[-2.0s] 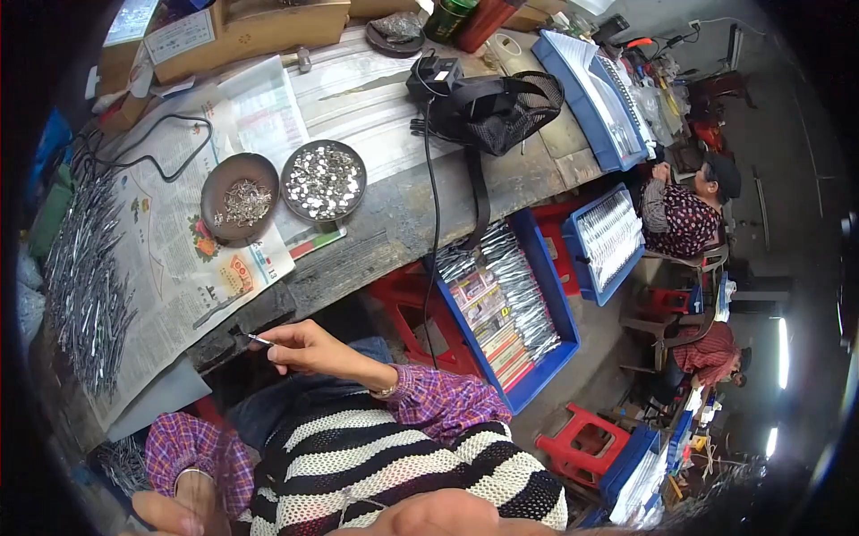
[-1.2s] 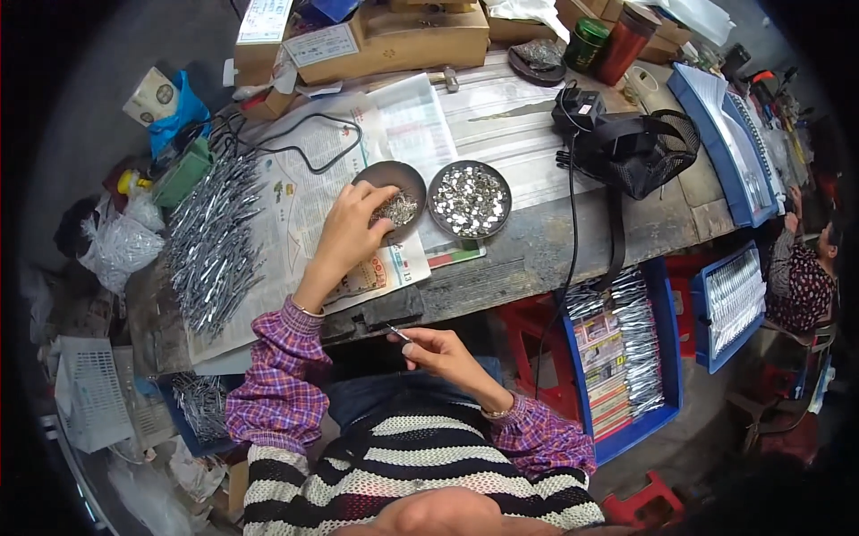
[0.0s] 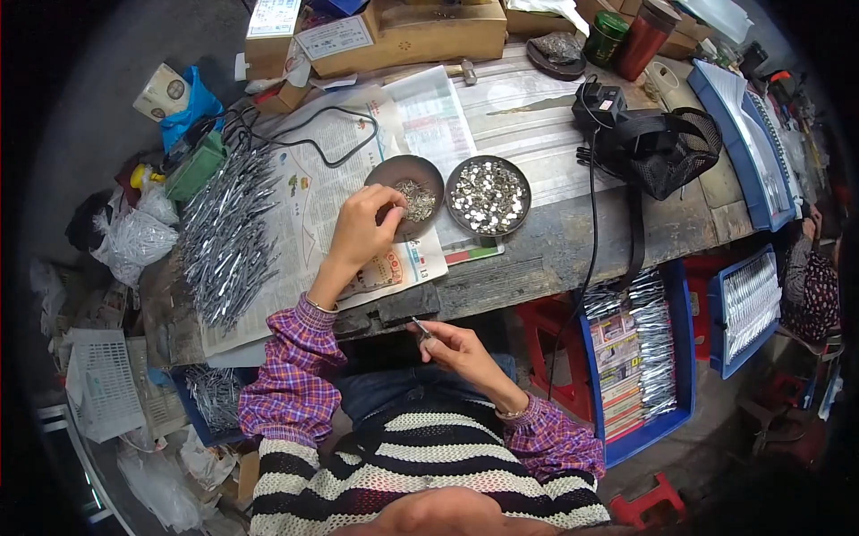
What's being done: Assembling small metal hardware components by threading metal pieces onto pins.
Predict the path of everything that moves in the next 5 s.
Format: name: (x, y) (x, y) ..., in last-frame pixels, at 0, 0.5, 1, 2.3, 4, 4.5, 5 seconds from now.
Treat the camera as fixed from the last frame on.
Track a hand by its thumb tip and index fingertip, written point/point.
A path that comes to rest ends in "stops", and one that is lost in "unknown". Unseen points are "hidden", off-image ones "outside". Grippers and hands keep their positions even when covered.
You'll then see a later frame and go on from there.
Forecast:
slim silver metal pin: (421, 328) (431, 321) (427, 316) (421, 332) (406, 314) (418, 321) (421, 321)
left hand: (398, 211)/(399, 205) (380, 222)/(380, 221) (413, 314)/(408, 307) (409, 327)/(412, 316) (398, 323)/(399, 306) (411, 332)/(417, 317) (412, 332)/(421, 318)
right hand: (425, 342)/(410, 326) (432, 337)/(417, 317) (431, 333)/(429, 311) (429, 343)/(419, 329) (425, 322)/(423, 314) (423, 325)/(432, 316) (426, 320)/(431, 305)

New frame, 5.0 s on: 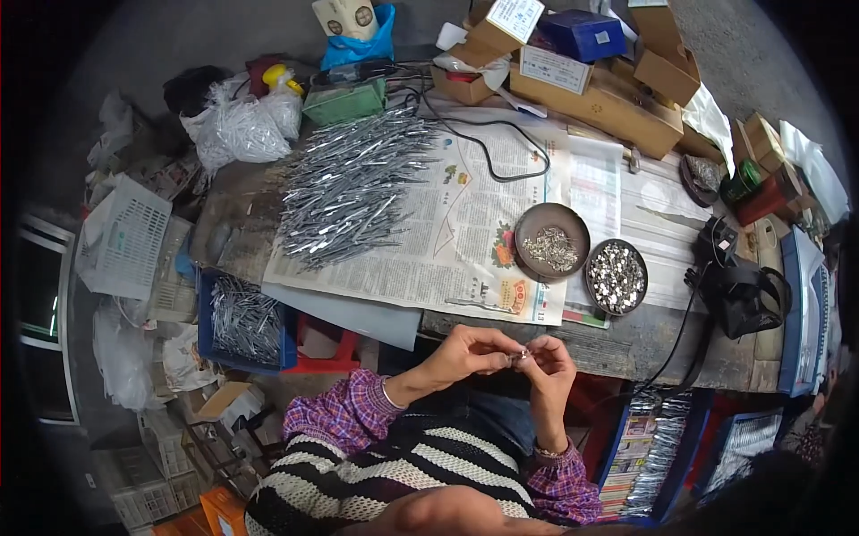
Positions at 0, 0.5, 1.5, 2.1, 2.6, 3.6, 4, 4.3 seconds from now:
slim silver metal pin: (518, 356) (519, 357) (492, 348) (491, 351) (397, 326) (433, 335) (463, 351) (467, 356)
left hand: (507, 363)/(519, 354) (504, 358)/(518, 346) (495, 354)/(505, 344) (498, 356)/(508, 345) (403, 325)/(407, 325) (430, 337)/(436, 328) (462, 355)/(472, 343) (468, 361)/(478, 349)
right hand: (522, 357)/(532, 347) (527, 354)/(523, 354) (518, 350)/(520, 344) (513, 353)/(514, 351) (534, 352)/(525, 358) (511, 359)/(513, 346) (485, 361)/(490, 352) (483, 362)/(489, 356)

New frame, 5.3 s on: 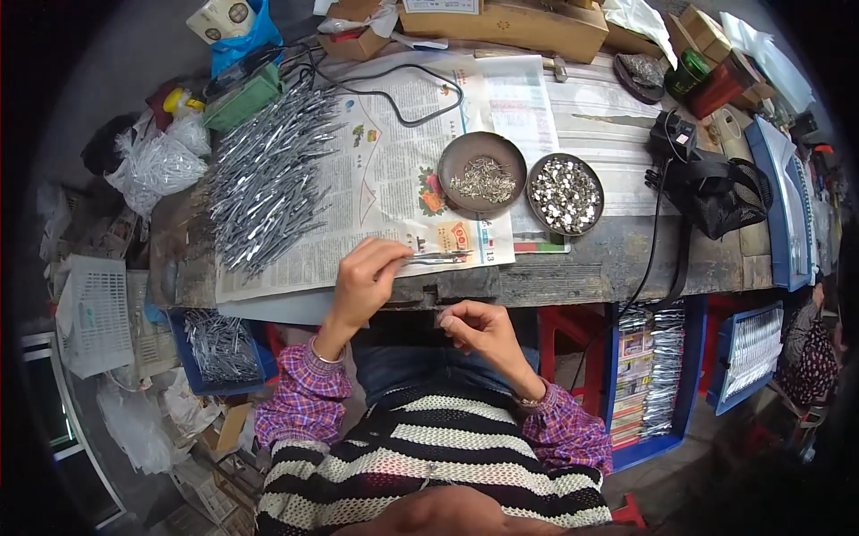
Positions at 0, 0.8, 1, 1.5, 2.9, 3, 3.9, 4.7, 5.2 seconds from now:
slim silver metal pin: hidden (273, 271) (278, 264) (326, 280) (476, 293) (483, 292) (468, 298) (468, 314) (437, 293)
left hand: (399, 261)/(405, 254) (260, 277)/(256, 265) (267, 271)/(265, 263) (311, 280)/(311, 274) (462, 198)/(462, 194) (462, 227)/(461, 223) (453, 297)/(449, 287) (457, 305)/(454, 291) (436, 288)/(439, 287)
right hand: (445, 320)/(440, 320) (435, 263)/(427, 250) (442, 260)/(430, 249) (423, 294)/(411, 278) (484, 311)/(467, 299) (491, 308)/(471, 297) (479, 317)/(479, 295) (478, 324)/(454, 324) (568, 256)/(572, 241)

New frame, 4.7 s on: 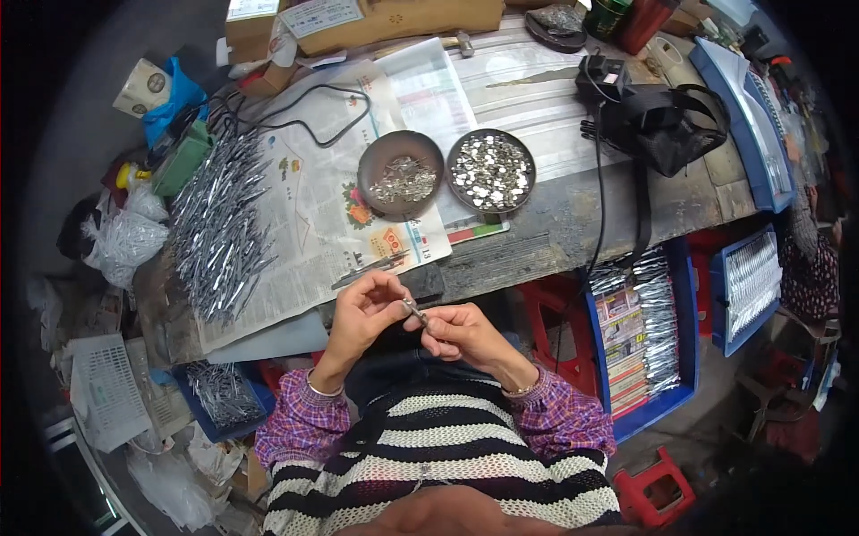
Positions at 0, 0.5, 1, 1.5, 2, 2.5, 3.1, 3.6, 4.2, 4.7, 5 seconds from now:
slim silver metal pin: (417, 314) (377, 300) (389, 279) (404, 299) (410, 303) (411, 303) (407, 302) (409, 300) (270, 347) (270, 349) (343, 318)
left hand: (404, 307)/(398, 294) (375, 296)/(380, 295) (395, 294)/(392, 280) (400, 306)/(402, 286) (403, 309)/(407, 290) (405, 312)/(410, 299) (400, 309)/(404, 296) (403, 308)/(409, 295) (278, 337)/(277, 337) (274, 347)/(270, 349) (338, 327)/(337, 312)
right hand: (428, 321)/(407, 326) (509, 231)/(508, 215) (506, 219)/(506, 211) (419, 301)/(418, 291) (420, 298)/(424, 286) (420, 299)/(419, 296) (416, 302)/(414, 299) (426, 283)/(431, 272) (455, 265)/(456, 267) (461, 265)/(459, 264) (413, 304)/(411, 293)

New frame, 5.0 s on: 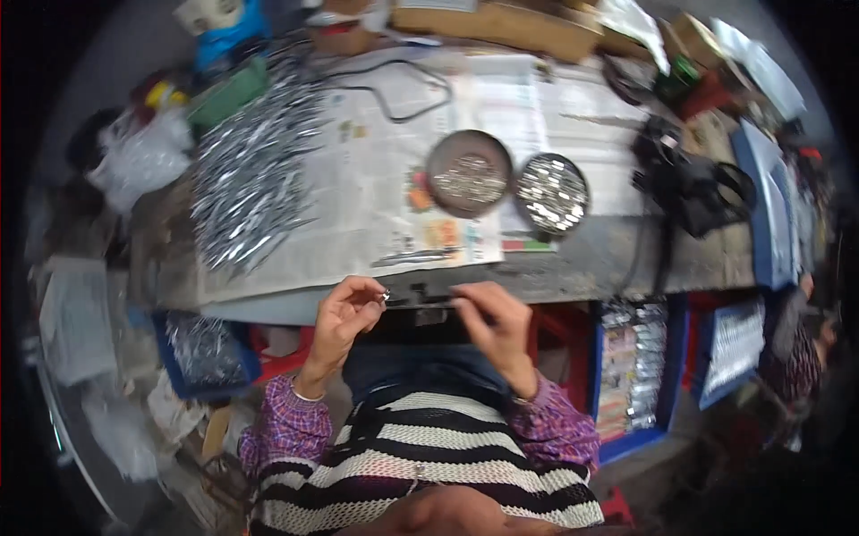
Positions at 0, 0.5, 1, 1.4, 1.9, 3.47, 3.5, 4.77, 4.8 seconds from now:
slim silver metal pin: (383, 297) (432, 310) (428, 235) hidden hidden hidden hidden hidden hidden
slim silver metal pin: hidden hidden hidden hidden (354, 274) (493, 295) stops
left hand: (376, 306)/(378, 291) (423, 319)/(430, 306) (412, 240)/(425, 226) (308, 249)/(310, 239) (341, 274)/(340, 267) (456, 183)/(456, 177) (455, 183)/(456, 177) (479, 281)/(478, 275) (478, 281)/(479, 275)
right hand: (461, 300)/(461, 289) (439, 313)/(439, 311) (449, 306)/(443, 309) (455, 293)/(453, 287) (447, 297)/(431, 286) (493, 308)/(477, 283) (494, 307)/(478, 283) (486, 309)/(476, 278) (486, 308)/(476, 279)

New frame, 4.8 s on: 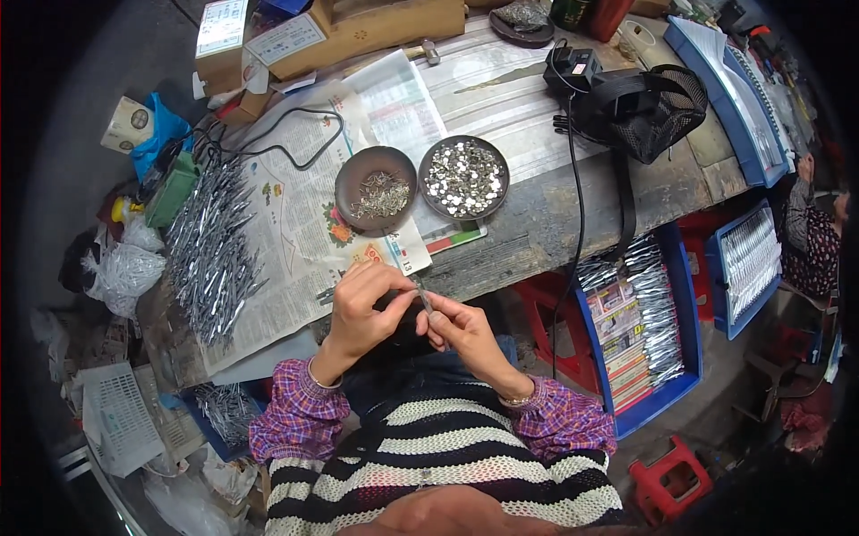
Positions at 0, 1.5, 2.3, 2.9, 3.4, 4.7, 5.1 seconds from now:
slim silver metal pin: (425, 300) (403, 310) (386, 290) (401, 308) (394, 306) (414, 314) (407, 308)
left hand: (409, 293)/(404, 288) (385, 304)/(384, 295) (393, 299)/(390, 290) (393, 318)/(397, 300) (388, 316)/(392, 301) (404, 327)/(411, 312) (398, 318)/(403, 302)
right hand: (430, 316)/(416, 289) (439, 308)/(428, 289) (474, 223)/(475, 213) (409, 312)/(411, 302) (405, 309)/(408, 297) (420, 314)/(421, 298) (417, 305)/(414, 303)

